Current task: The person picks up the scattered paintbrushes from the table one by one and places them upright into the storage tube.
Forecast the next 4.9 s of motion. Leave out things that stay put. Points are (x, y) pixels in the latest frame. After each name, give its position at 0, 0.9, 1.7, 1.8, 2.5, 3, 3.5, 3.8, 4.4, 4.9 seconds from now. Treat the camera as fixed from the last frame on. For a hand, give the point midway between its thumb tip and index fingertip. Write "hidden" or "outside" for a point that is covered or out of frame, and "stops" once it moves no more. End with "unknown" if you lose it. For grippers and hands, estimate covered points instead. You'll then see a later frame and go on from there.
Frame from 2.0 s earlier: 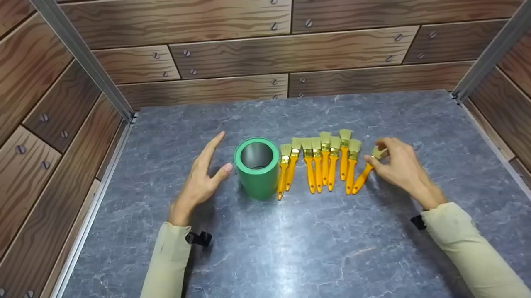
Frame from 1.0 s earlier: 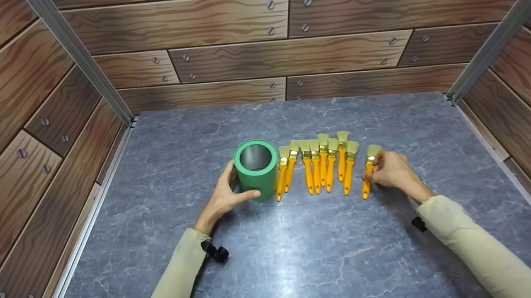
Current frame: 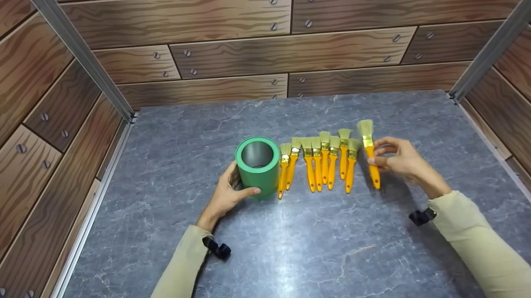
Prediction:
orange-handled paintbrush: (371, 155) (336, 123) (288, 115) (283, 115) (261, 129) (257, 162) stops
right hand: (373, 157) (343, 130) (296, 123) (292, 124) (270, 136) (268, 139) (283, 139) (302, 138) (334, 149) (348, 165)

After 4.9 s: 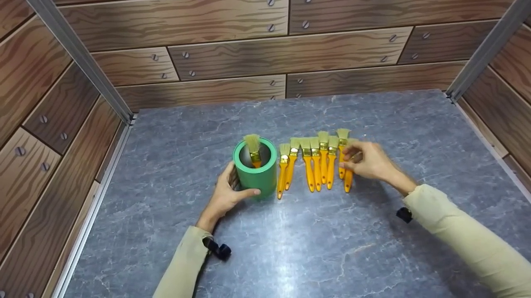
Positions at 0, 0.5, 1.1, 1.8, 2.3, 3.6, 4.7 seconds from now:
orange-handled paintbrush: (349, 166) (350, 165) (353, 164) (354, 154) (351, 132) (284, 114) (256, 142)
right hand: (347, 164) (353, 172) (358, 172) (358, 163) (354, 146) (291, 131) (267, 148)

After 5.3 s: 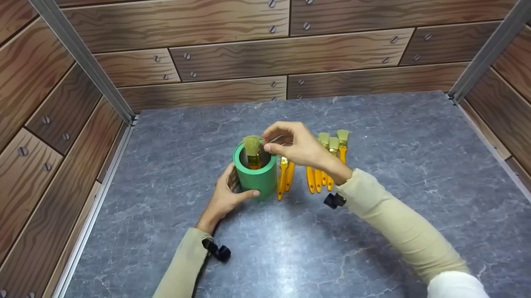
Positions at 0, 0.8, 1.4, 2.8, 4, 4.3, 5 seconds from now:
orange-handled paintbrush: (343, 154) (343, 154) (343, 154) (343, 155) (342, 133) (333, 126) (298, 115)
right hand: (272, 148) (308, 146) (329, 150) (348, 161) (345, 144) (338, 141) (304, 132)

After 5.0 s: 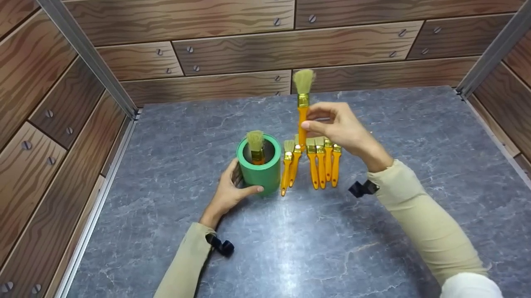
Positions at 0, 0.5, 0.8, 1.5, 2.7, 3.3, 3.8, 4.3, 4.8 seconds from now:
orange-handled paintbrush: (303, 110) (285, 107) (275, 113) (268, 153) stops
right hand: (308, 128) (290, 125) (281, 129) (279, 133) (327, 150) (338, 163) (342, 167) stops

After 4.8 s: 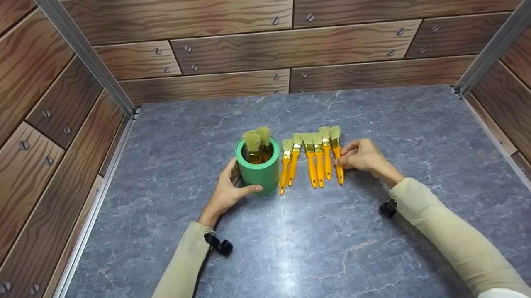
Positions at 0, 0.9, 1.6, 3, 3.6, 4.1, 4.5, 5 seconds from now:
orange-handled paintbrush: (338, 156) (322, 124) (293, 112) (264, 155) stops
right hand: (343, 163) (327, 141) (298, 130) (289, 138) (315, 142) (328, 152) (333, 160) (336, 162)

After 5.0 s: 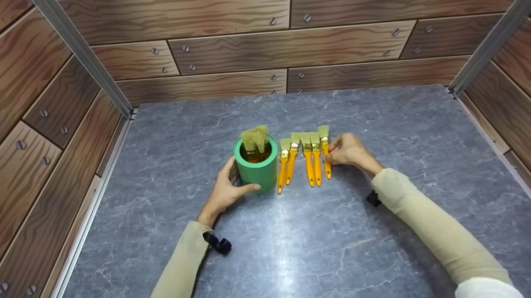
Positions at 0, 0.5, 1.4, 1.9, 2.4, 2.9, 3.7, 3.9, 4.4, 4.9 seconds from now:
orange-handled paintbrush: (326, 152) (327, 151) (315, 123) (298, 115) (273, 118) (255, 123) (240, 150) stops
right hand: (333, 160) (333, 160) (321, 138) (304, 133) (280, 136) (263, 139) (260, 140) (271, 138) (295, 139) (315, 152)

